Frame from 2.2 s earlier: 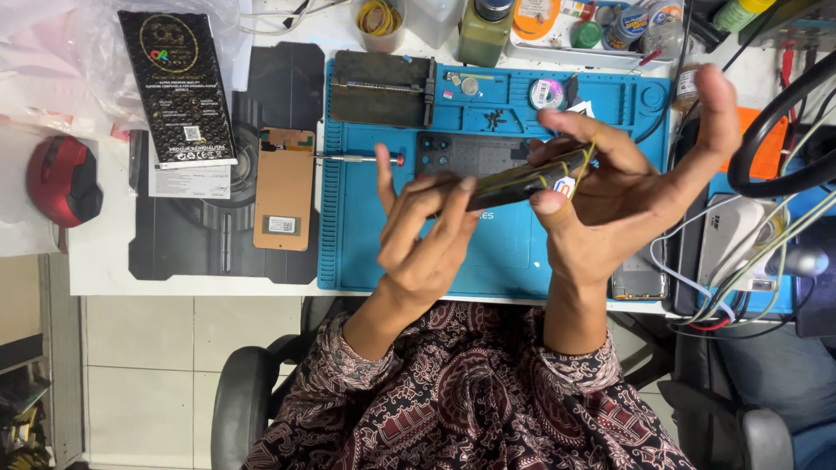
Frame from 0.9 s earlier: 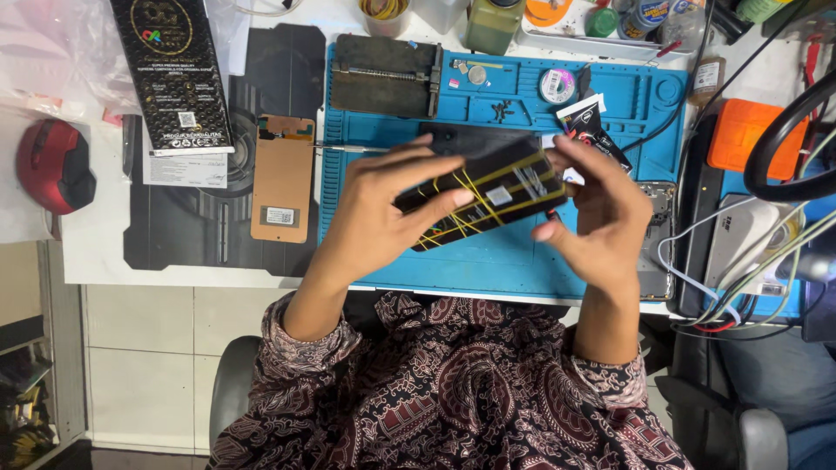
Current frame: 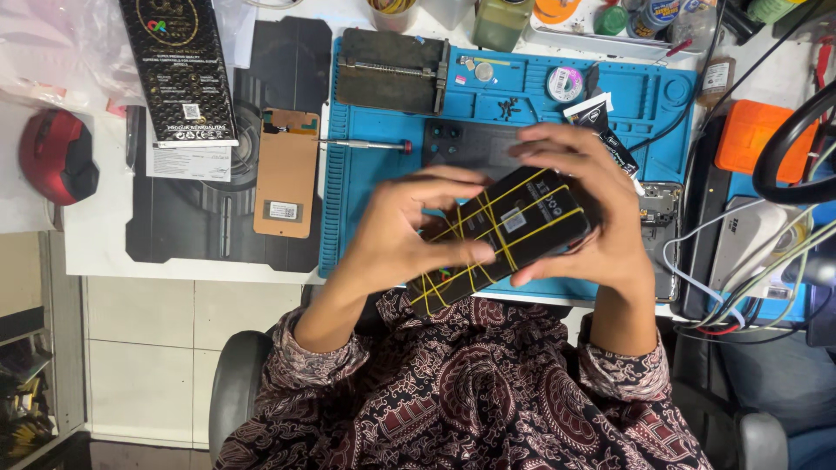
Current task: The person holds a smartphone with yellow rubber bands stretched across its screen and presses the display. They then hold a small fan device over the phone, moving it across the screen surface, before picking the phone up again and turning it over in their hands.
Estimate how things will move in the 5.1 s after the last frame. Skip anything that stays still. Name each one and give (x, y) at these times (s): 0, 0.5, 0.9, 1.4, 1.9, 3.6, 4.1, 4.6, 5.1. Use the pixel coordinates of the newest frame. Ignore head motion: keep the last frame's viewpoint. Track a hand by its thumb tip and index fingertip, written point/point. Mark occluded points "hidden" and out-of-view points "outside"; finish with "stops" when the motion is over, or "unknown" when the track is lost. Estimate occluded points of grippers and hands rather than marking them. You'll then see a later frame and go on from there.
smartphone wrapped in yellow rubber bands: (494, 239) (498, 234) (492, 241) (495, 249) (483, 249) (397, 230) (403, 220) (420, 209) (447, 201)
left hand: (485, 253)/(484, 190) (510, 283)/(504, 207) (498, 291)/(495, 208) (501, 305)/(489, 215) (490, 305)/(497, 209) (423, 275)/(389, 184) (429, 266)/(395, 174) (440, 250)/(408, 158) (453, 241)/(470, 155)
right hand: (514, 279)/(531, 162) (513, 266)/(521, 181) (513, 279)/(529, 224) (524, 294)/(541, 239) (519, 302)/(519, 182) unknown

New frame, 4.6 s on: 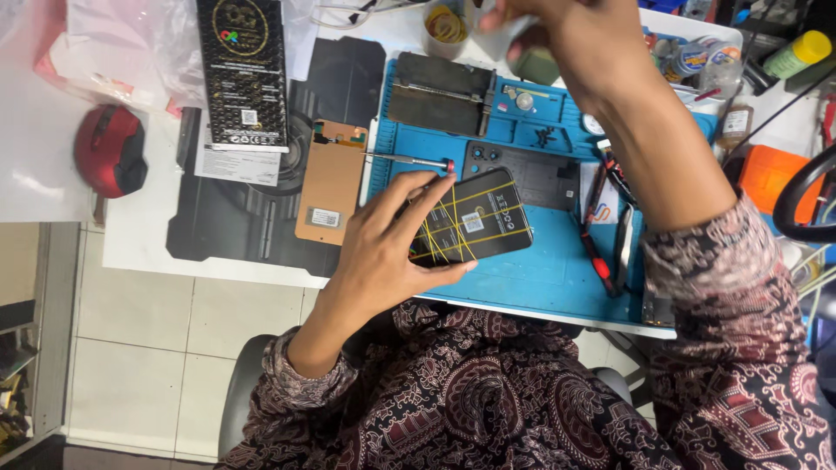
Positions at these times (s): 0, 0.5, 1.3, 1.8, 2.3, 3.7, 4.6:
smartphone wrapped in yellow rubber bands: (455, 225) (481, 219) (493, 205) (489, 172) (503, 171) (469, 221) (476, 241)
yellow rubber band: hidden (542, 189) (575, 219) (592, 235) (589, 210) hidden hidden
left hand: (468, 266)/(449, 176) (480, 258)/(510, 177) (505, 236)/(494, 153) (513, 202)/(469, 124) (535, 189)/(474, 122) (455, 252)/(509, 183) (459, 281)/(500, 199)

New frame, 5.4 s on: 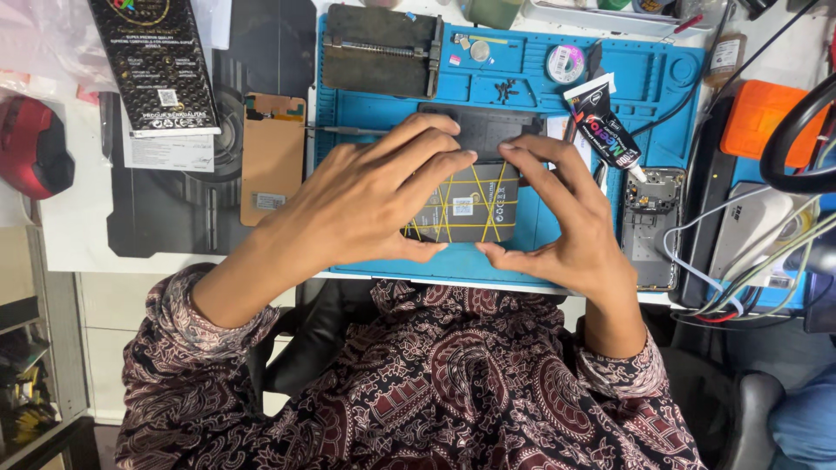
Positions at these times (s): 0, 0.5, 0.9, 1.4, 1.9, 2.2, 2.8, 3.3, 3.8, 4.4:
smartphone wrapped in yellow rubber bands: (441, 202) (438, 203) (447, 201) (466, 197) (468, 201) (466, 197) (470, 193) (480, 169) (464, 178) (526, 169)
left hand: (442, 248)/(461, 154) (430, 254)/(469, 155) (437, 253)/(490, 127) (458, 250)/(497, 123) (471, 252)/(499, 129) (470, 240)/(501, 127) (467, 242)/(519, 137) (426, 243)/(391, 70) (442, 235)/(476, 126) (471, 196)/(470, 148)
right hand: (479, 244)/(507, 151) (475, 249)/(498, 149) (472, 258)/(491, 152) (479, 237)/(506, 148) (477, 250)/(519, 137) (480, 243)/(510, 137) (485, 234)/(526, 142) (502, 241)/(586, 141) (482, 256)/(539, 170) (552, 245)/(465, 197)

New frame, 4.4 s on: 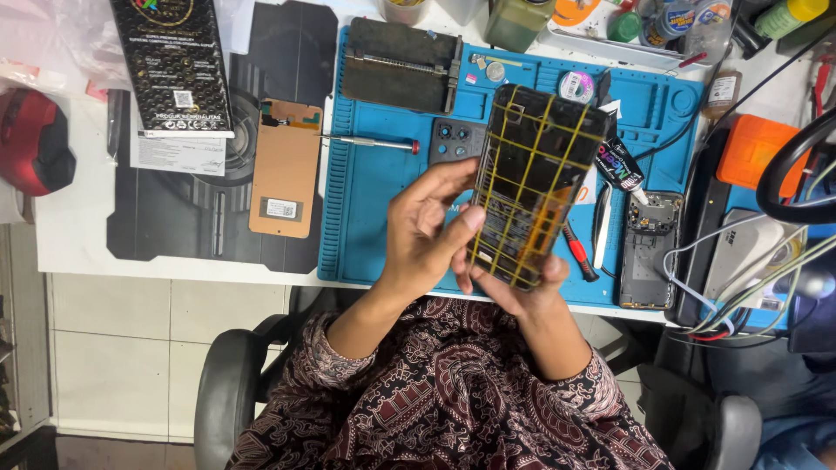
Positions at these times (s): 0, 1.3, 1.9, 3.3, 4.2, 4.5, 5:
smartphone wrapped in yellow rubber bands: (533, 187) (471, 181) (513, 170) (492, 175) (507, 107) (494, 116) (506, 132)
left hand: (480, 211)/(479, 163) (473, 226)/(471, 133) (485, 190)/(461, 139) (438, 130)/(526, 141) (447, 49)/(552, 69) (452, 64)/(541, 82) (463, 88)/(541, 89)
right hand: (557, 261)/(470, 211) (567, 238)/(486, 189) (556, 206)/(504, 185) (500, 239)/(563, 156) (523, 185)/(605, 54) (509, 178)/(560, 69) (495, 151)/(571, 79)

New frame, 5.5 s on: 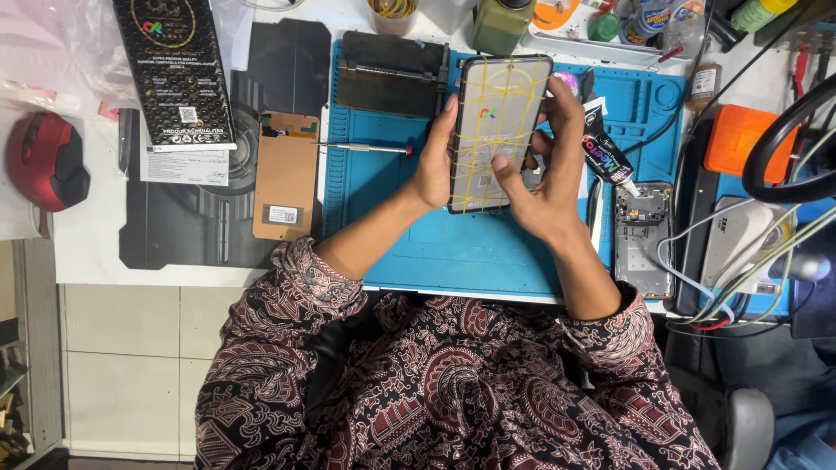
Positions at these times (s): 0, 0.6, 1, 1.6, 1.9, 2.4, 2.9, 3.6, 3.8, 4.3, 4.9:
smartphone wrapped in yellow rubber bands: (495, 134) (493, 133) (493, 129) (484, 136) (487, 132) (490, 133) (492, 137) (490, 141) (489, 144) (489, 152) (493, 170)
left hand: (450, 94)/(531, 98) (447, 92)/(528, 93) (448, 87)/(530, 88) (439, 89)/(520, 99) (441, 86)/(525, 92) (447, 85)/(529, 88) (449, 91)/(531, 100) (445, 97)/(528, 105) (442, 102)/(524, 112) (441, 109)/(527, 118) (435, 129)/(526, 140)
right hand: (498, 155)/(554, 83) (498, 161)/(553, 83) (499, 159)/(553, 78) (488, 162)/(555, 72) (487, 162)/(562, 76) (489, 157)/(554, 73) (492, 163)/(568, 76) (493, 172)/(562, 87) (497, 177)/(569, 88) (504, 187)/(555, 96) (501, 239)/(562, 144)

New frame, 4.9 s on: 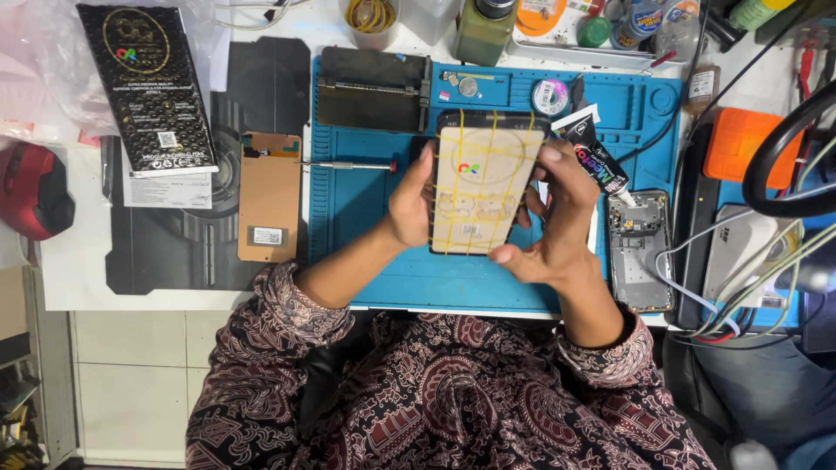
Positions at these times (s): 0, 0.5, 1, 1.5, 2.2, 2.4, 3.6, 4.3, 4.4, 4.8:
smartphone wrapped in yellow rubber bands: (483, 181) (495, 284) (500, 343) (502, 344) (505, 330) (501, 306) (493, 298) (497, 298) (497, 295) (491, 279)
left hand: (422, 142)/(518, 149) (427, 233)/(546, 272) (425, 316)/(478, 305) (422, 300)/(543, 326) (432, 296)/(484, 286) (428, 265)/(540, 286) (423, 251)/(542, 269) (427, 252)/(540, 270) (428, 251)/(540, 269) (425, 235)/(534, 246)
right hand: (493, 253)/(553, 154) (562, 395)/(623, 253) (580, 453)/(603, 294) (604, 294)/(566, 316) (576, 431)/(618, 301) (575, 419)/(619, 272) (516, 323)/(607, 267) (523, 328)/(619, 252) (517, 322)/(612, 252) (513, 313)/(584, 223)

